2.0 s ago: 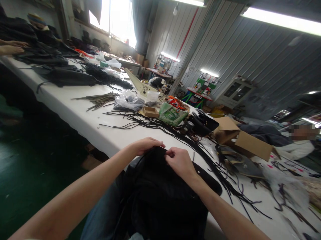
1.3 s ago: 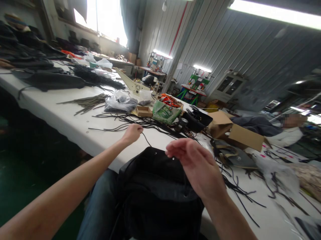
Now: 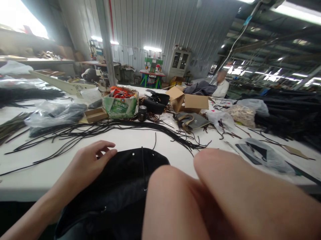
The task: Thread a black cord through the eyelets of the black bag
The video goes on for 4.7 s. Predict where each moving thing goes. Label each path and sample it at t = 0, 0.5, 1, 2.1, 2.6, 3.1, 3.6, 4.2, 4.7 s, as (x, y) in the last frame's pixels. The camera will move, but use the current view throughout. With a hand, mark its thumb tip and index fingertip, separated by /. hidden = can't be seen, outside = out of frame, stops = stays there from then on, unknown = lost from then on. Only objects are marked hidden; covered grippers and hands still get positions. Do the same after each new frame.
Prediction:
black bag with eyelets: hidden hidden (130, 202) (127, 205) (132, 205) (133, 194) (119, 203) (116, 204) (116, 202)
black drawstring cord: hidden hidden (144, 166) (151, 164) (154, 173) (164, 171) (160, 169) (162, 171) (164, 171)

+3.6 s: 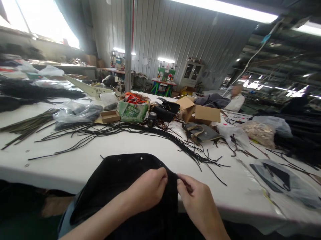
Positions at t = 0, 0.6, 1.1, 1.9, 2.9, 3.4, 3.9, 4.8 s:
black drawstring cord: (168, 177) (170, 180) (171, 180) (189, 178) (221, 181) (212, 182) (201, 183) (162, 162)
left hand: (166, 178)/(166, 185) (167, 183)/(169, 189) (168, 182)/(169, 188) (168, 179)/(166, 179) (171, 212)/(170, 195) (155, 207)/(173, 184) (174, 207)/(171, 197) (161, 182)/(161, 180)
right hand: (178, 179)/(174, 177) (179, 183)/(175, 176) (179, 184)/(175, 178) (202, 175)/(200, 176) (264, 176)/(271, 181) unknown

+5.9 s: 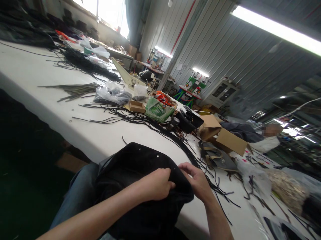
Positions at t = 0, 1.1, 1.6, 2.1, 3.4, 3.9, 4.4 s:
black bag with eyelets: (141, 197) (145, 193) (142, 197) (137, 202) (139, 197) (138, 199) (135, 199)
black drawstring cord: (181, 169) (134, 147) (143, 148) (155, 149) (156, 153) (153, 153) (153, 153)
left hand: (175, 184)/(171, 182) (133, 149)/(132, 154) unknown
right hand: (180, 169)/(177, 170) (187, 166)/(185, 161) (154, 147)/(145, 136) (157, 151)/(152, 149) (159, 156)/(158, 159) (154, 157)/(154, 157) (155, 153)/(155, 153)

